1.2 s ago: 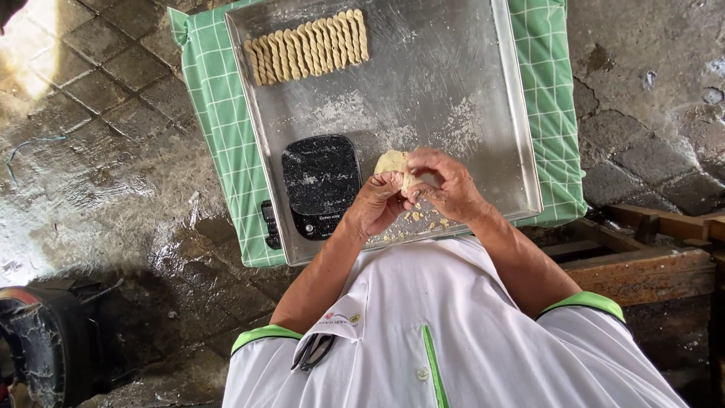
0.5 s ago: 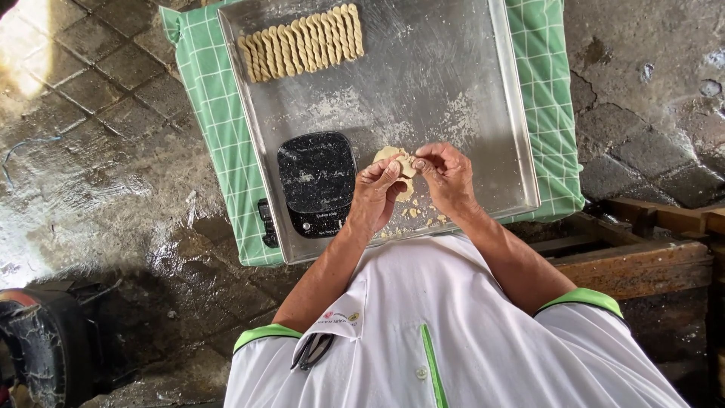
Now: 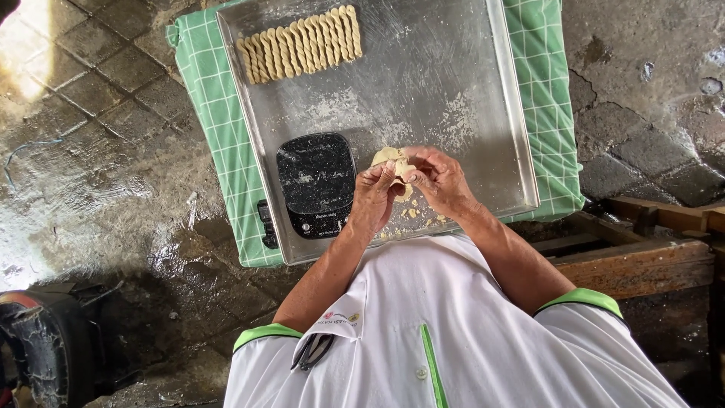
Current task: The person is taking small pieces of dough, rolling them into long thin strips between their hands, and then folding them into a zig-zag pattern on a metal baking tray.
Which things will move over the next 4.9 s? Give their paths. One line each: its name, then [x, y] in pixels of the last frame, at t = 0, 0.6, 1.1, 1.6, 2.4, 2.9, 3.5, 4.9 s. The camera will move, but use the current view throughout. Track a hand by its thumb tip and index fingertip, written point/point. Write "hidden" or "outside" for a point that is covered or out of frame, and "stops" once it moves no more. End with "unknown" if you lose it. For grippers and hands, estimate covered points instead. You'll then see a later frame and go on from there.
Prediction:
small piece of dough: [401, 169] [401, 162] [404, 165] [403, 167] [405, 168] [403, 163] [391, 167] [380, 235]
left hand: [394, 166]/[402, 173] [402, 163]/[400, 167] [398, 165]/[404, 157] [398, 167]/[400, 162] [399, 166]/[396, 152] [400, 165]/[397, 152] [382, 159]/[400, 167] [358, 171]/[398, 137]
right hand: [403, 176]/[408, 154] [407, 167]/[408, 152] [410, 162]/[407, 152] [412, 163]/[407, 152] [412, 168]/[408, 169] [413, 155]/[410, 155] [401, 170]/[404, 162] [336, 208]/[353, 168]

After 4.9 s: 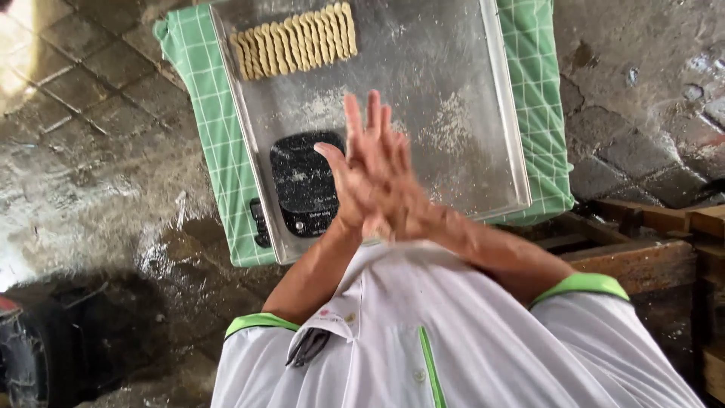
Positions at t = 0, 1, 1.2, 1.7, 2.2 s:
small piece of dough: [376, 229] [424, 136] [430, 122] hidden hidden
left hand: [354, 165]/[394, 131] [248, 100]/[226, 97] [252, 104]/[227, 96] stops
right hand: [332, 201]/[351, 160] [404, 143]/[402, 106] [394, 85]/[398, 38] [409, 152]/[410, 117] [403, 127]/[412, 87]

